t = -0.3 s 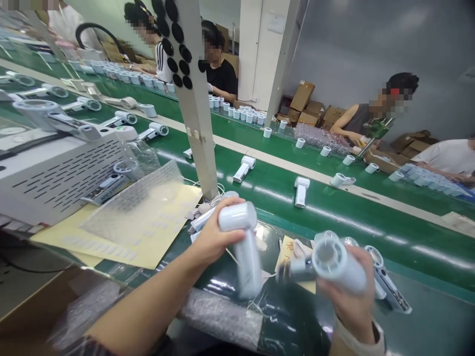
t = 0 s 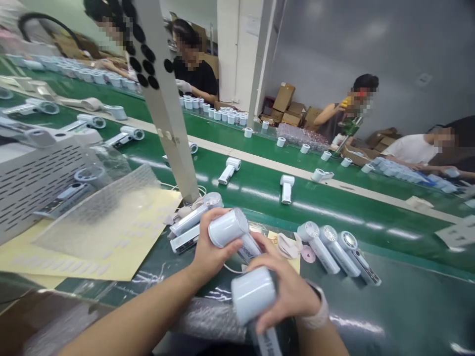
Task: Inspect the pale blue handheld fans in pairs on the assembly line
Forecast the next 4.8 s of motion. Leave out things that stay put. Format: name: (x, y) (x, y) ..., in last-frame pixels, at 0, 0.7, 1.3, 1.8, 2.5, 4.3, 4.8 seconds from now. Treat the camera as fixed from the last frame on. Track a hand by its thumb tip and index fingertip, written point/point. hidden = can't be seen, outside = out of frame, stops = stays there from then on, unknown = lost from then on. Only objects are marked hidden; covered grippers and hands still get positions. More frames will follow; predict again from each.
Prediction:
pale blue handheld fan: (236, 235) (240, 239) (243, 242) (254, 249) (253, 263) (250, 234) (80, 153)
pale blue handheld fan: (258, 307) (352, 286) (399, 276) stops
pale blue handheld fan: (286, 188) (286, 188) (286, 188) (286, 188) (286, 188) (280, 181) (269, 199)
pale blue handheld fan: (229, 170) (229, 170) (229, 170) (229, 170) (229, 170) (229, 170) (240, 204)
white wiping cloth: (288, 244) (288, 244) (288, 248) (281, 239) (270, 253) (271, 242) (271, 242)
left hand: (237, 236)/(225, 213) (264, 285)/(270, 271) (251, 233)/(253, 248) (258, 244)/(258, 251) (262, 278)/(262, 262) (255, 241)/(261, 228) (99, 160)/(99, 159)

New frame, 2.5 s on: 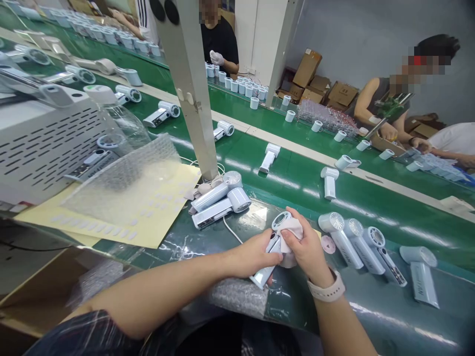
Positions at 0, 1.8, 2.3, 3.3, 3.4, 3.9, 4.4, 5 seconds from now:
pale blue handheld fan: (273, 245) (271, 217) (90, 111) (258, 306) (247, 216) (248, 205) (254, 207) (263, 220)
pale blue handheld fan: (330, 181) (303, 163) (292, 182) (269, 218) stops
pale blue handheld fan: (269, 157) (269, 157) (273, 183) (253, 205) stops
white wiping cloth: (291, 237) (292, 226) stops
clear plastic water bottle: (119, 119) (119, 119) hidden hidden (293, 300) (308, 307) (316, 324) (282, 208)
left hand: (282, 262)/(281, 245) (280, 226)/(282, 212) (111, 120)/(111, 121) outside/(300, 260) (247, 238)/(274, 212) (257, 198)/(263, 207) (258, 201)/(263, 206) (271, 207)/(271, 207)
right hand: (281, 229)/(283, 210) (284, 169)/(289, 166) (282, 196)/(286, 198) unknown

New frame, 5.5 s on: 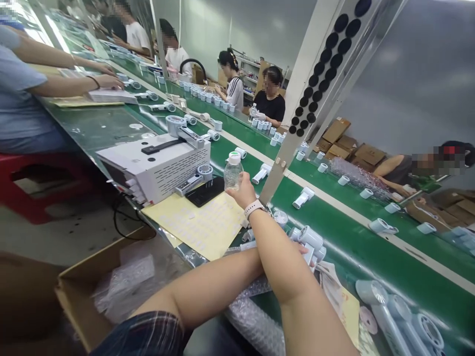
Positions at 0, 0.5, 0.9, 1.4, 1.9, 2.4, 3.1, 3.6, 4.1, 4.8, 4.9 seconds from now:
pale blue handheld fan: (310, 265) (311, 262) (311, 260) (313, 285) (312, 285) (319, 278) hidden hidden outside stops
pale blue handheld fan: (303, 198) (303, 198) (303, 198) (303, 198) (303, 198) (303, 198) (303, 198) (303, 198) (334, 220) (308, 197) (311, 198)
pale blue handheld fan: (261, 173) (261, 173) (261, 173) (261, 173) (261, 173) (261, 173) (261, 173) (261, 173) (261, 173) (292, 193) (294, 194)
white wiping cloth: (330, 285) (330, 285) (330, 280) (323, 273) (331, 289) (337, 290) (344, 285) stops
clear plastic water bottle: (233, 172) (260, 187) (260, 187) (260, 187) (260, 187) (260, 187) (260, 187) (260, 187) (260, 187) (260, 187) (256, 185)
bubble wrap sheet: (249, 282) (249, 282) (249, 282) (249, 282) (249, 282) (249, 282) (257, 252) (230, 220) stops
right hand: (225, 191)/(238, 175) (322, 248)/(316, 242) (338, 279)/(335, 282) (314, 266)/(321, 252) (323, 285)/(324, 256) (326, 279)/(333, 251) unknown

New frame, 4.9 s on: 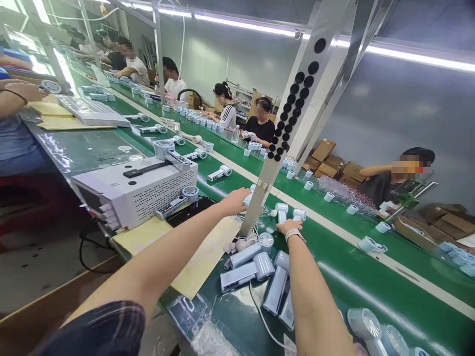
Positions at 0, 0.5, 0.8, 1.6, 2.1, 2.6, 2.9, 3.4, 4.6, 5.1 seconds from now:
pale blue handheld fan: (298, 217) (321, 238) (399, 304) (328, 262) (314, 265) (311, 264) (315, 269) (307, 268) (373, 305) (379, 315)
pale blue handheld fan: (281, 213) (309, 231) (394, 316) (391, 318) (328, 278) (315, 274) (318, 278) (303, 273) (366, 315) (343, 299)
clear plastic water bottle: (237, 207) (226, 201) hidden hidden hidden hidden hidden hidden hidden hidden
white charging cable: (263, 318) (263, 318) (263, 318) (263, 318) (274, 345) (274, 353) outside (277, 351) (286, 341) (286, 341)
left hand: (252, 204)/(249, 196) (218, 213)/(211, 202) (279, 282)/(284, 264) (308, 284)/(304, 260) (287, 253)/(296, 265) (284, 261)/(295, 274) (286, 270)/(299, 280) (278, 259)/(293, 277) (324, 309)/(318, 296) (330, 330)/(316, 306)
right hand: (278, 226)/(284, 223) (309, 234)/(309, 239) (332, 290)/(322, 272) (331, 310)/(330, 295) (307, 309)/(302, 303) (300, 318)/(290, 337) (301, 317)/(291, 339) (304, 316)/(298, 343) (334, 323)/(329, 294) (341, 325)/(335, 310)

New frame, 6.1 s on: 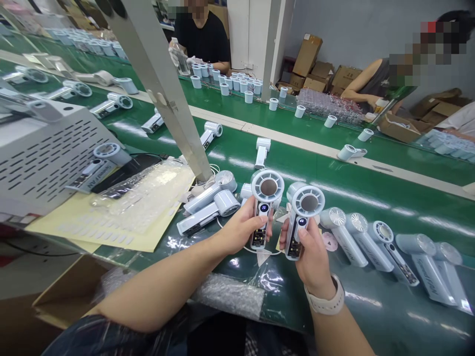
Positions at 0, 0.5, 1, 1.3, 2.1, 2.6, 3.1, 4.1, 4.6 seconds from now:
pale blue handheld fan: (302, 217) (302, 216) (300, 216) (299, 218) (307, 233) (305, 227) (299, 225) (308, 225) (307, 229)
pale blue handheld fan: (263, 206) (269, 211) (266, 205) (259, 203) (272, 220) (261, 214) (260, 210) (276, 221) (278, 222)
left hand: (270, 216)/(268, 214) (275, 224)/(273, 220) (274, 223)/(270, 212) (271, 212)/(260, 196) (268, 233)/(272, 211) (261, 200)/(267, 226) (258, 206)/(270, 223) (274, 223)/(277, 205) (272, 225)/(273, 207)
right hand: (298, 225)/(292, 219) (301, 222)/(288, 221) (303, 221)/(290, 222) (296, 229)/(289, 225) (323, 230)/(294, 221) (322, 225)/(294, 218) (314, 221)/(295, 215) (320, 223)/(315, 208) (311, 219)/(306, 212)

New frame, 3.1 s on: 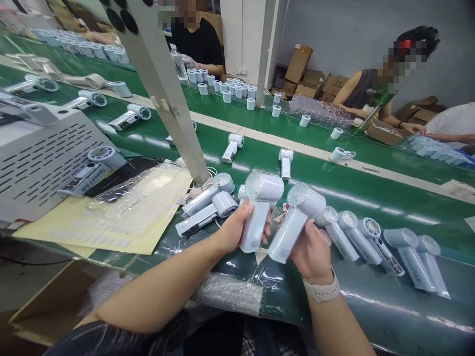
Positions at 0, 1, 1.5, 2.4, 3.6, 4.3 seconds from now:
pale blue handheld fan: hidden hidden hidden (261, 217) (270, 207) (252, 197)
pale blue handheld fan: (247, 195) (247, 195) (247, 195) (247, 195) (247, 195) (266, 192)
pale blue handheld fan: (295, 222) (303, 222) (302, 226) (345, 281) hidden hidden
pale blue handheld fan: (259, 209) (273, 218) (276, 219) (230, 228) hidden hidden
left hand: (257, 204)/(268, 221) (272, 219)/(275, 204) (271, 221)/(271, 205) (236, 201)/(228, 176) (267, 235)/(271, 232) (250, 191)/(261, 192)
right hand: (308, 217)/(291, 213) (315, 219)/(310, 205) (306, 217)/(302, 210) (337, 260)/(352, 229) (393, 201)/(400, 197) (274, 212)/(262, 198)

